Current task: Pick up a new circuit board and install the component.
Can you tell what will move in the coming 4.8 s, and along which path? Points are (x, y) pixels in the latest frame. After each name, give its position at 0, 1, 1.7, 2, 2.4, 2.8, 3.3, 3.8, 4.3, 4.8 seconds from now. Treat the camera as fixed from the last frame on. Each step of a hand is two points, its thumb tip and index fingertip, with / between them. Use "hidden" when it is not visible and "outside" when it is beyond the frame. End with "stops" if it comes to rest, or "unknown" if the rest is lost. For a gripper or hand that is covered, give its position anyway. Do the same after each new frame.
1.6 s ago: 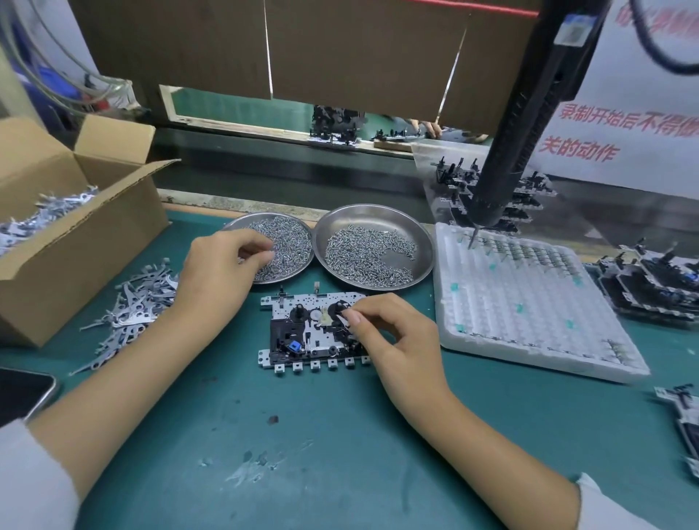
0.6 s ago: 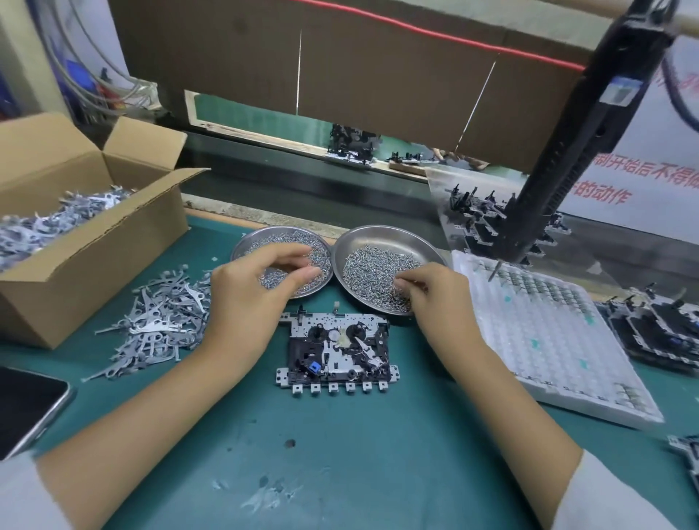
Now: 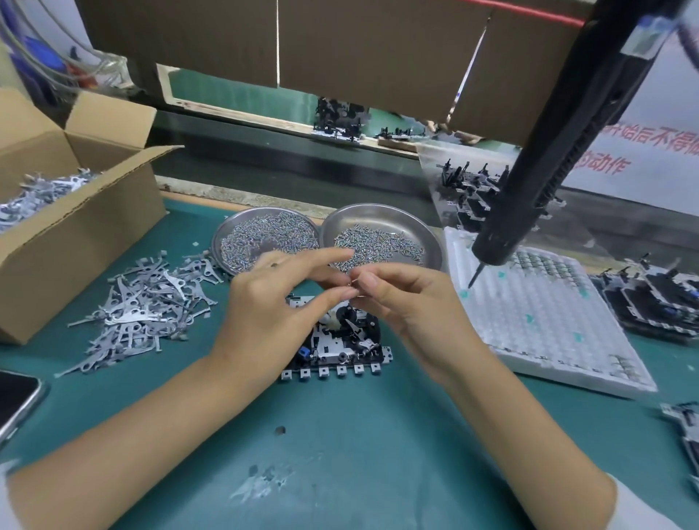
left hand: (357, 287)/(352, 246) (354, 280)/(351, 245) (351, 274)/(350, 260) (336, 266)/(329, 265) (342, 281)/(342, 270) (267, 236)/(267, 227) (271, 243)/(273, 247) (269, 244)/(264, 239) (274, 233)/(273, 233) (358, 285)/(354, 249)
right hand: (360, 280)/(347, 274) (360, 287)/(345, 279) (363, 280)/(338, 274) (356, 283)/(343, 283) (354, 285)/(339, 285) (362, 278)/(358, 278) (365, 275)/(363, 277) (367, 274)/(365, 275) (370, 275)/(365, 274) (362, 280)/(339, 277)

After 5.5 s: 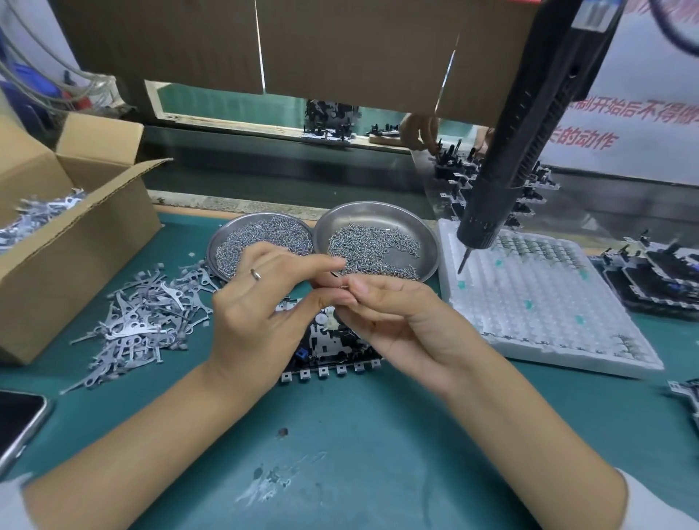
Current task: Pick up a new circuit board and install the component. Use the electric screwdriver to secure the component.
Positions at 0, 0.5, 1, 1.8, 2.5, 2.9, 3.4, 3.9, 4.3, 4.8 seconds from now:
small silver and green component: hidden hidden hidden (580, 265) (369, 302) (367, 304) (341, 321) (324, 348) (321, 352) (330, 350)
left hand: (352, 285)/(338, 253) (363, 298)/(366, 263) (346, 285)/(352, 272) (348, 289)/(353, 275) (363, 305)/(369, 286) (368, 308)/(373, 292) (349, 327)/(348, 290) (306, 301)/(314, 292) (327, 362)/(334, 329) (331, 363)/(339, 336)
right hand: (352, 283)/(321, 282) (349, 293)/(339, 283) (607, 261)/(579, 258) (585, 266)/(577, 270) (371, 311)/(370, 291) (371, 308)/(367, 286) (349, 328)/(341, 312) (328, 355)/(321, 345) (333, 358)/(322, 345) (369, 316)/(359, 293)

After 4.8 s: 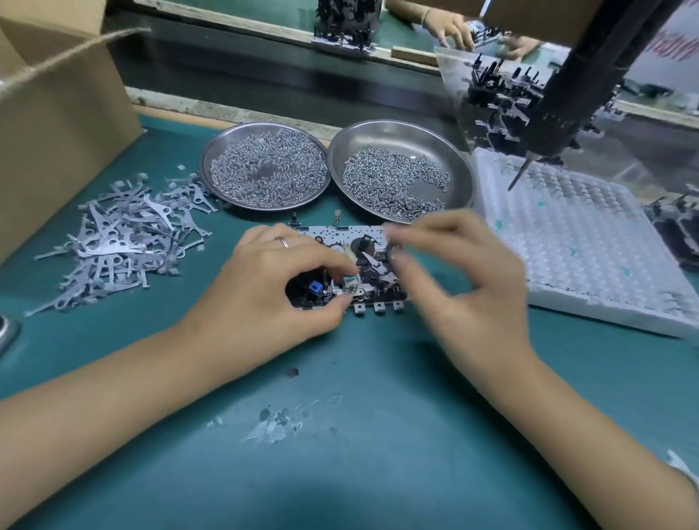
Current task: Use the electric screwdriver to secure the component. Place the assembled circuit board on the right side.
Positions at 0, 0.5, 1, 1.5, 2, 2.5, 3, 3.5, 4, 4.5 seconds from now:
black and silver circuit board mechanism: (355, 270) (355, 270) (355, 270) (355, 270) (355, 270) (355, 270) (355, 270) (355, 270) (351, 312) (448, 389)
black electric screwdriver: (590, 71) (628, 3) (457, 69) (456, 93) (453, 98) (452, 98) (485, 82) (513, 33) outside outside
left hand: (350, 300)/(359, 270) (356, 299)/(361, 272) (352, 299)/(355, 273) (352, 298)/(354, 277) (355, 300)/(357, 271) (349, 301)/(357, 277) (348, 302)/(357, 274) (365, 291)/(365, 251) (291, 195)/(310, 189) (392, 260)/(397, 252)
right hand: (399, 248)/(390, 220) outside (370, 83)/(411, 74) (368, 96)/(413, 97) (366, 103)/(413, 98) (365, 106)/(411, 93) (402, 90)/(444, 75) (415, 192)/(447, 164) (308, 384)/(326, 338) (411, 400)/(441, 310)

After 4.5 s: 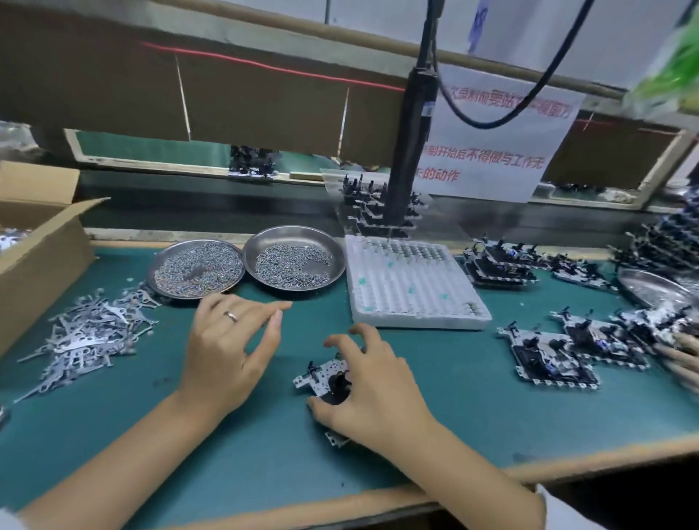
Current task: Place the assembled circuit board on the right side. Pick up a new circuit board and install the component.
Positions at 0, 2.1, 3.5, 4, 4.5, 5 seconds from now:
black and silver circuit board mechanism: (333, 388) (539, 354) stops
black and silver circuit board mechanism: (371, 190) (312, 163) (261, 319) stops
black electric screwdriver: (411, 148) (363, 160) (348, 155) stops
flat gray metal lever: hidden hidden hidden (134, 292) (266, 305) (268, 320)
left hand: (275, 309)/(283, 306) (309, 177)/(303, 162) (163, 307)/(129, 276) (146, 286)/(139, 290) (270, 295)/(267, 296) (264, 324)/(267, 316)
right hand: (309, 399)/(322, 338) (337, 266)/(336, 254) (278, 349)/(275, 331) (278, 348)/(273, 330) (276, 315)/(267, 305) (284, 316)/(273, 309)

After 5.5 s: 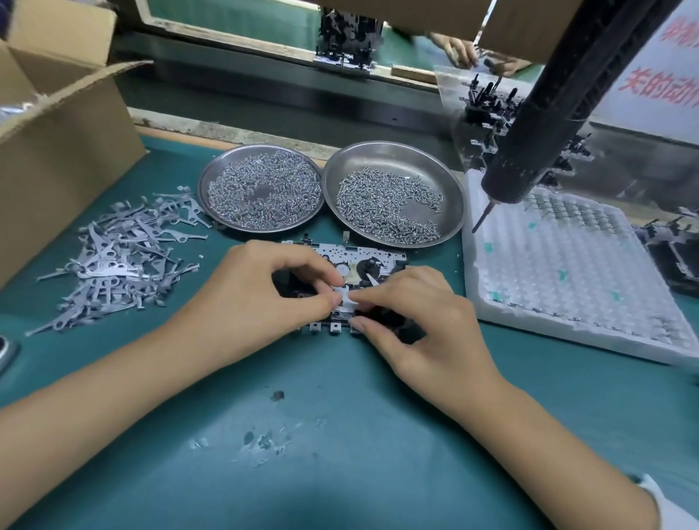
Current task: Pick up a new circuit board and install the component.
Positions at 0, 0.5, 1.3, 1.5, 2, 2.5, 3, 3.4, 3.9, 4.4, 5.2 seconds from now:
left hand: (341, 298)/(348, 289) (342, 301)/(349, 294) (280, 198)/(283, 170) (282, 201)/(283, 194) (281, 183)/(281, 176) (265, 189)/(270, 189) (251, 193)/(263, 194) (262, 186)/(266, 190) (270, 191)/(271, 196) (268, 198)/(273, 197) (281, 197)/(276, 199)
right hand: (355, 315)/(348, 293) (366, 305)/(365, 306) (395, 272)/(382, 274) (393, 273)/(380, 277) (396, 271)/(380, 275) (410, 224)/(413, 223) (419, 212)/(403, 210) (396, 200)/(394, 185) (390, 206)/(392, 194) (399, 196)/(396, 185) (395, 195)/(392, 182)

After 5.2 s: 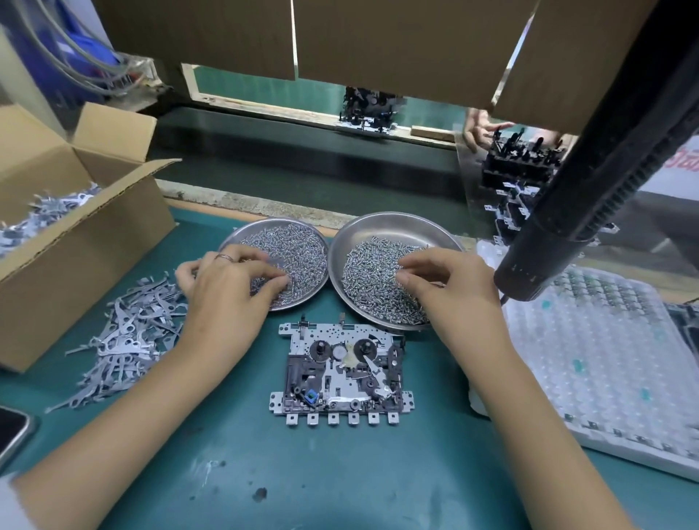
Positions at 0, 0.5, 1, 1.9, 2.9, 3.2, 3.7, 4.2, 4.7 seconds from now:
left hand: (288, 271)/(285, 272) (290, 281)/(289, 272) (284, 276)/(286, 274) (287, 280)/(286, 279) (278, 278)/(286, 276) (282, 279)/(288, 276) (311, 277)/(303, 254) (333, 298)/(323, 257) (336, 310)/(341, 270)
right hand: (397, 273)/(394, 261) (390, 278)/(392, 261) (382, 279)/(384, 263) (385, 275)/(387, 261) (385, 276)/(384, 262) (385, 273)/(386, 260) (369, 275)/(373, 258) (334, 288)/(337, 273) (330, 295)/(328, 285)

